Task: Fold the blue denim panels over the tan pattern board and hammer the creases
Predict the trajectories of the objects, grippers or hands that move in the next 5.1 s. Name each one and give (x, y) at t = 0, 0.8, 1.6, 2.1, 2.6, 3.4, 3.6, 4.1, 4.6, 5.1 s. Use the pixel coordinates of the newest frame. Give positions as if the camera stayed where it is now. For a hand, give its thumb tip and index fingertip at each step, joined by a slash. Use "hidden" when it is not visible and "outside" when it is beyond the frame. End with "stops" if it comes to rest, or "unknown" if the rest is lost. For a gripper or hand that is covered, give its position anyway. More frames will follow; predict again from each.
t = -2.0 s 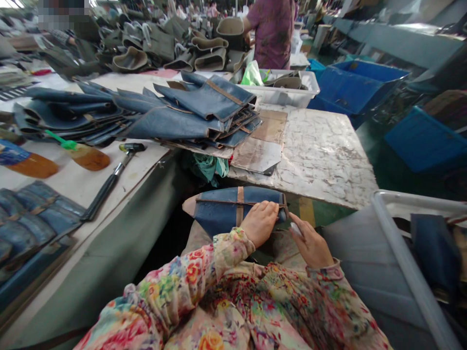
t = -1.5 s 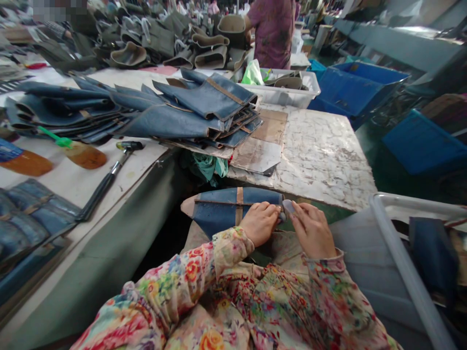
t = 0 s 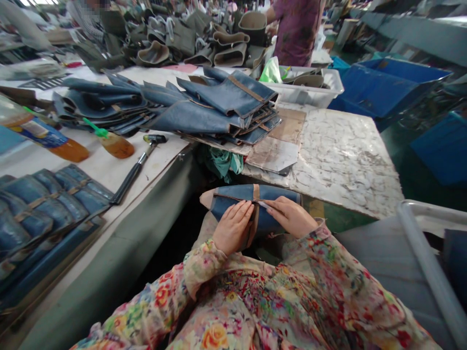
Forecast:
hammer with black grip: (139, 164) (139, 164) (139, 164) (139, 164) (139, 164) (139, 164) (139, 164) (139, 164) (148, 159) (232, 198)
small white folding tool: (264, 205) (261, 205) (260, 199) (264, 208) (247, 203) (216, 197) (222, 198) (255, 208) (273, 213) (276, 214)
left hand: (250, 223)/(254, 207) (253, 215)/(256, 207) (255, 216)/(257, 205) (250, 213)/(254, 204) (239, 212)/(244, 202) (213, 208)/(214, 198) (215, 206)/(216, 198) (163, 181)/(160, 174) (148, 174)/(146, 179) (218, 226)/(220, 230)
right hand: (269, 209)/(262, 202) (264, 208)/(260, 203) (263, 205)/(259, 197) (270, 214)/(262, 211) (252, 209)/(244, 204) (220, 201)/(214, 199) (228, 202)/(222, 199) (263, 216)/(254, 208) (279, 223)/(272, 214) (282, 225)/(276, 214)

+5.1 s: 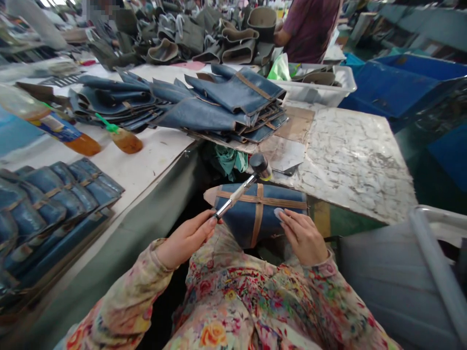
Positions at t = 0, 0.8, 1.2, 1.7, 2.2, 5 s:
hammer with black grip: (235, 196) (243, 223) (271, 219) (266, 216) hidden (147, 170)
small white folding tool: (279, 214) (281, 217) (281, 221) (279, 220) (306, 210) hidden
left hand: (220, 223)/(222, 227) (226, 237)/(228, 238) (256, 232)/(253, 239) (250, 235)/(247, 240) unknown
right hand: (285, 225)/(280, 214) (287, 227)/(280, 214) (289, 231)/(280, 216) (288, 233)/(281, 216) (304, 224)/(306, 205) unknown

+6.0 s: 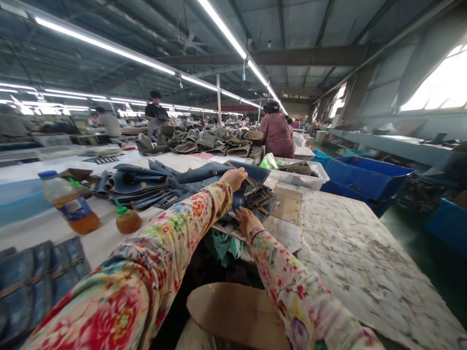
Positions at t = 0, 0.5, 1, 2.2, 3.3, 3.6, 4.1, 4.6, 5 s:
blue denim panel with tan strips: (239, 181) (274, 166) (311, 214) (204, 251) (225, 292) (255, 340) (255, 349) (253, 332) (253, 330)
small white folding tool: (296, 250) (278, 220) (376, 266) (280, 217) (251, 250) (299, 292) outside outside outside
left hand: (240, 177)/(244, 179) (263, 112)/(262, 113) (299, 147)/(293, 151) (129, 260)/(133, 249) (175, 311)/(179, 297) (201, 343)/(204, 335) (238, 322)/(248, 310) (282, 349)/(288, 318) (283, 341)/(287, 326)
right hand: (241, 222)/(233, 211) (270, 223)/(270, 219) (350, 261)/(359, 248) (264, 242)/(279, 232) (245, 263)/(267, 253) (300, 301)/(312, 310) outside outside/(316, 346) outside/(317, 346)

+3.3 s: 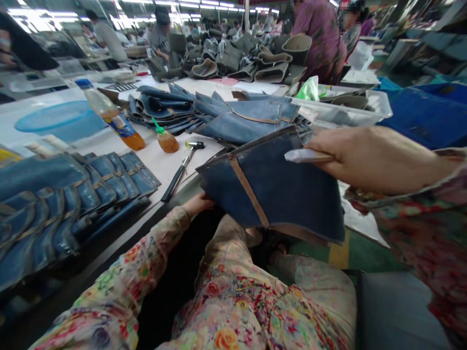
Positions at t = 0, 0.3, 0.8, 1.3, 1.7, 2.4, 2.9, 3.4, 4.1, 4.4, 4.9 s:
blue denim panel with tan strips: (266, 190) (281, 225) (280, 229) (277, 222) (278, 220) (277, 217) (277, 217) (281, 221) stops
small white folding tool: (303, 156) (325, 204) (334, 253) (332, 255) (331, 253) (350, 240) (327, 227) (296, 217) (288, 216) stops
left hand: (218, 204)/(219, 197) (237, 223)/(238, 220) (269, 214)/(278, 209) (301, 233)/(310, 218) (303, 229)/(308, 223) (333, 240)/(333, 229) (316, 233)/(317, 224) (288, 224)/(292, 216) (277, 222)/(279, 213) (278, 216)/(277, 216) (277, 223)/(282, 218)
right hand: (298, 163)/(318, 161) (325, 210)/(335, 216) (329, 253)/(327, 238) (329, 255)/(328, 236) (330, 256)/(329, 236) (351, 250)/(351, 232) (333, 239)/(328, 226) (299, 226)/(295, 217) (294, 224)/(287, 214) (294, 222)/(285, 215) (291, 221)/(283, 216)

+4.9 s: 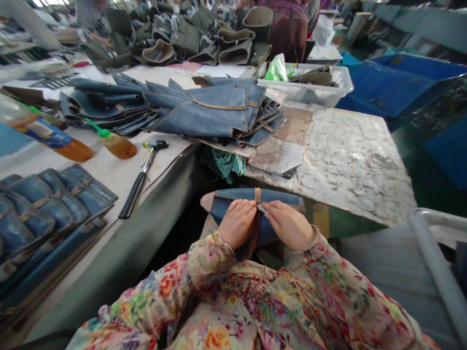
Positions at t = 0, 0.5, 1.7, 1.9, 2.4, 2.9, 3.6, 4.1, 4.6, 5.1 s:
hammer with black grip: (143, 173) (143, 173) (143, 173) (143, 173) (143, 173) (143, 173) (147, 167) (151, 175) (230, 203) (240, 207)
small white folding tool: (261, 208) (260, 202) (221, 202) (215, 199) (249, 204) (279, 209) (284, 210) (304, 216) stops
left hand: (253, 217)/(258, 210) (255, 216)/(259, 209) (214, 210)/(219, 202) (210, 209)/(213, 200) (219, 210)/(221, 200) (256, 216)/(259, 205) (154, 184)/(143, 176) (154, 194)/(150, 188) (213, 231)/(219, 233) (222, 237)/(225, 237)
right hand: (266, 213)/(260, 208) (266, 208)/(259, 201) (227, 207)/(221, 204) (220, 204)/(214, 202) (255, 211)/(246, 205) (288, 219)/(280, 209) (289, 220)/(282, 210) (310, 227)/(303, 216) stops

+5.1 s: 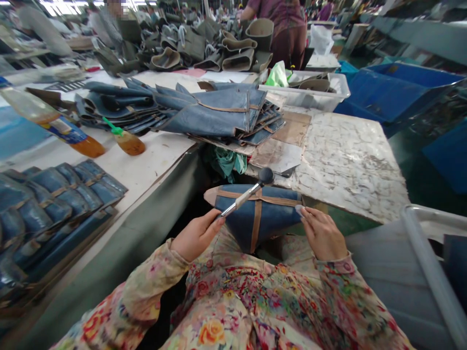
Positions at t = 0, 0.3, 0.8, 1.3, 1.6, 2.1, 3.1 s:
hammer with black grip: (240, 200) (238, 202) (243, 218) (243, 205) (234, 208) (232, 208) (148, 160)
small white folding tool: (299, 210) (299, 210) (299, 211) (299, 210) (299, 211) (299, 210) (247, 209)
left hand: (224, 224)/(226, 226) (224, 223)/(227, 223) (228, 227)/(229, 230) (226, 224)/(229, 225) (218, 224)/(221, 227) (219, 222)/(220, 226) (152, 176)/(150, 165)
right hand: (304, 221)/(299, 209) (303, 221)/(299, 210) (303, 221)/(299, 210) (304, 222)/(300, 210) (303, 221)/(299, 210) (304, 222)/(299, 209) (251, 212)/(251, 206)

